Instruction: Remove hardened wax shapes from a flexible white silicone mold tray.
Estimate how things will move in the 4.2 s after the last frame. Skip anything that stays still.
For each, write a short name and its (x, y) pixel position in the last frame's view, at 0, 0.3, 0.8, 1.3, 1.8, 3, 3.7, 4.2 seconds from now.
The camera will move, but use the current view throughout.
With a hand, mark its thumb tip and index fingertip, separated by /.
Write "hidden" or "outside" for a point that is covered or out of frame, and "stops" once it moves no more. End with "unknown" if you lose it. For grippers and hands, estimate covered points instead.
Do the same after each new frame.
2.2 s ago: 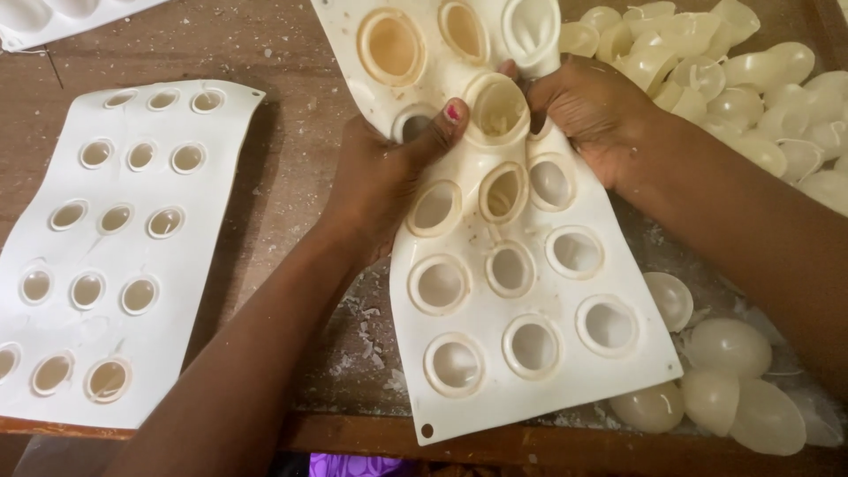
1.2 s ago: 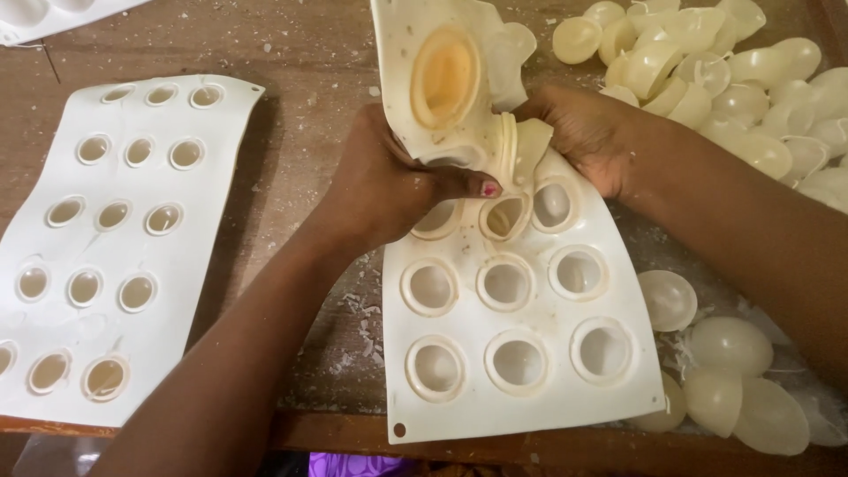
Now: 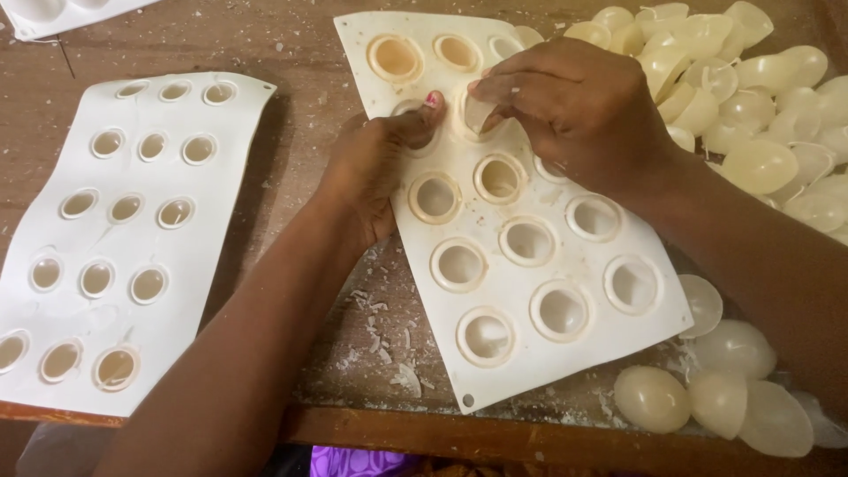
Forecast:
white silicone mold tray with stained cavities: (501, 199) (504, 197) (489, 193) (491, 193) (528, 182) (514, 183) (507, 202) (503, 205)
translucent cream wax shell: (482, 111) (505, 77) hidden hidden hidden hidden hidden hidden
translucent cream wax shell: (498, 179) (502, 175) (485, 173) (485, 174) (529, 138) (508, 155) (501, 180) (496, 185)
left hand: (438, 107)/(444, 111) (430, 114)/(428, 111) (418, 108)/(416, 108) (410, 87)/(400, 83) (434, 88)/(413, 37) (440, 138)/(406, 61) (463, 131)/(452, 122) (447, 124)/(438, 101)
right hand: (503, 100)/(485, 93) (527, 58)/(513, 46) outside/(647, 7) (541, 36)/(539, 28) (512, 126)/(504, 93) (525, 119)/(519, 105) (485, 137)/(481, 116) (483, 146)/(485, 139)

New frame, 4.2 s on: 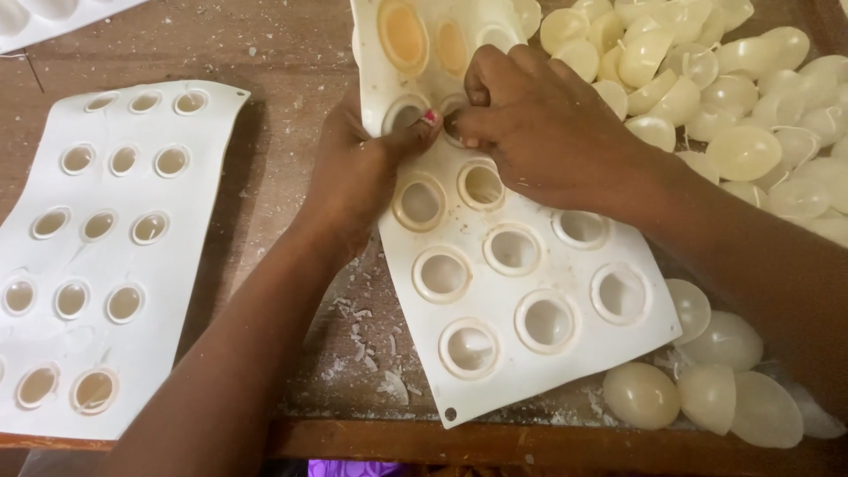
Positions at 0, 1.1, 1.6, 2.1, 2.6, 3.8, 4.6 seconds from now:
white silicone mold tray with stained cavities: (490, 205) (460, 161) (475, 108) (455, 120) (438, 118) stops
translucent cream wax shell: (482, 186) (464, 151) (488, 63) (455, 61) (441, 50) (443, 58) (439, 56)
left hand: (431, 126)/(422, 103) (371, 72)/(343, 61) (440, 137)/(432, 106) (430, 137)/(420, 118) (417, 108)/(418, 102) stops
right hand: (469, 146)/(470, 140) (500, 111)/(465, 121) (530, 44)/(515, 19) (521, 48)/outside (472, 107)/(480, 80) (465, 119)/(464, 98) (472, 124)/(481, 113)

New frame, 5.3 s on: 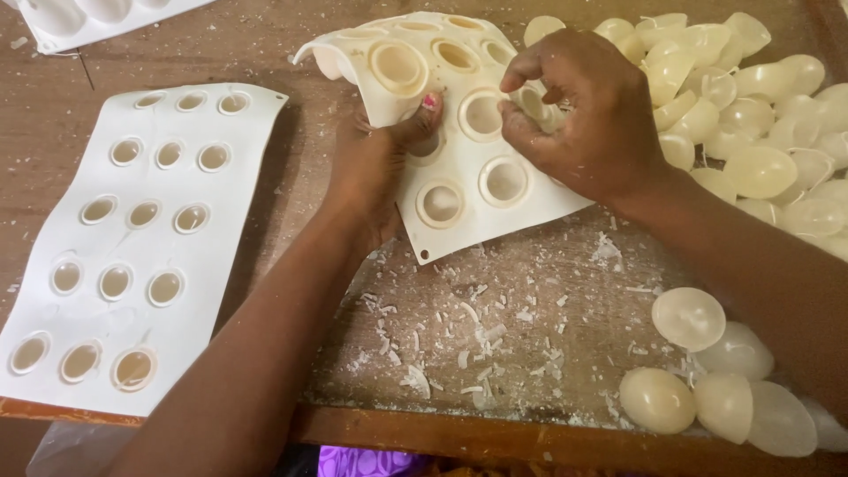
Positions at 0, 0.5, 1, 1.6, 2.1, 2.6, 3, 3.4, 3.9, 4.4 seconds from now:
white silicone mold tray with stained cavities: (461, 122) (463, 124) (465, 128) (468, 128) (454, 113) (461, 131) (466, 138) (476, 142) (482, 149) (493, 168)
translucent cream wax shell: (454, 56) (462, 61) (457, 66) (462, 70) (445, 75) (464, 97) (463, 98) (481, 112) (480, 131) (491, 160)
left hand: (439, 109)/(438, 101) (449, 112)/(449, 105) (451, 122)/(461, 102) (444, 118)/(451, 108) (423, 98)/(418, 101) (429, 145)/(421, 114) (429, 144)/(421, 106) (441, 158)/(433, 108) (441, 123)/(440, 100) (478, 203)/(471, 151)
right hand: (504, 109)/(508, 90) (499, 107)/(501, 88) (491, 113)/(484, 92) (528, 64)/(529, 64) (545, 45)/(546, 44) (508, 101)/(510, 90) (577, 35)/(581, 31) (524, 63)/(489, 90) (502, 119)/(511, 35) (510, 119)/(500, 89)

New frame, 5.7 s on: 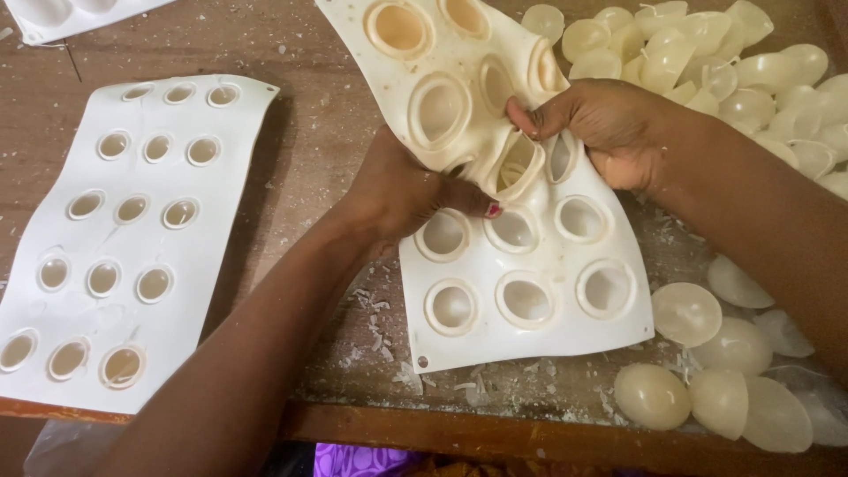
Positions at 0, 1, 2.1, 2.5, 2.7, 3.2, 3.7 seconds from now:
white silicone mold tray with stained cavities: (506, 179) (489, 162) (472, 150) (479, 151) stops
translucent cream wax shell: (515, 164) (502, 135) (576, 48) hidden hidden hidden hidden
left hand: (493, 213)/(483, 138) (477, 183)/(473, 125) (453, 168)/(442, 116) (454, 159)/(442, 117) (437, 151)/(421, 95) (442, 152)/(428, 105) (440, 150)/(430, 115)
right hand: (522, 122)/(509, 119) (498, 86)/(546, 11) (584, 21)/(582, 19) (532, 61)/(535, 71) (491, 144)/(476, 115) (485, 120)/(483, 89) (531, 85)/(535, 95)

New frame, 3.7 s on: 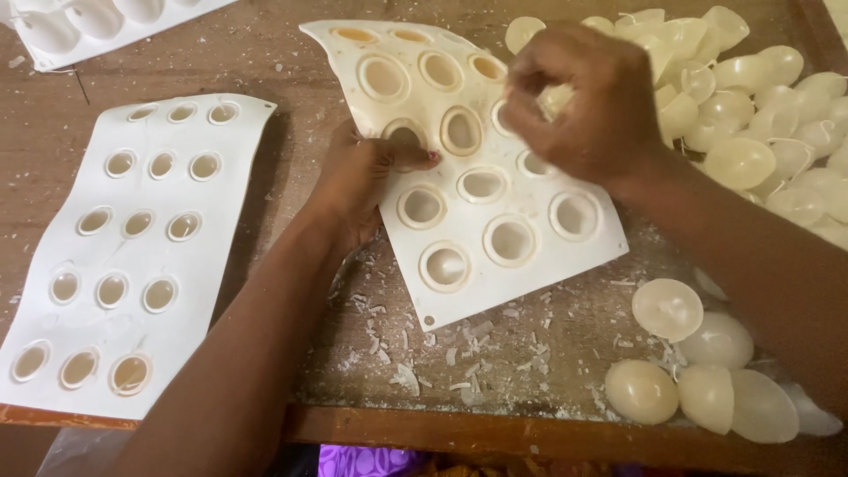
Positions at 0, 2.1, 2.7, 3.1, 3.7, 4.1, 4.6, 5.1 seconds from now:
white silicone mold tray with stained cavities: (470, 159) (473, 161) (480, 149) (511, 173) (460, 261) (465, 285) (426, 300) (433, 304)
left hand: (429, 158)/(419, 125) (341, 156)/(321, 112) (283, 145)/(258, 72) (348, 164)/(342, 118) (328, 225)/(377, 163) (404, 394)/(434, 282) (448, 398)/(464, 315) (421, 333)/(432, 272)
right hand: (515, 93)/(520, 102) (576, 164)/(645, 123) (602, 130)/(666, 115) (657, 198)/(730, 147) (647, 399)/(636, 373) (616, 383)/(608, 371) (751, 414)/(716, 356) (624, 282)/(592, 228)

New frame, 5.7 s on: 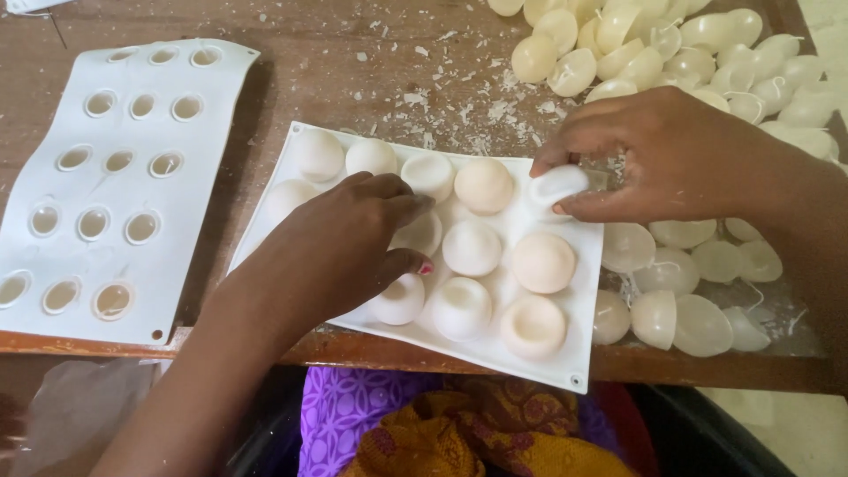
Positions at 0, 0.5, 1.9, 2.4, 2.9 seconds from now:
white silicone mold tray with stained cavities: (424, 245) (420, 246) (493, 63) (434, 73) (440, 94)
left hand: (422, 271)/(423, 204) (418, 256)/(416, 221) (295, 89)/(266, 17) (360, 109)/(314, 40) (383, 45)/outside

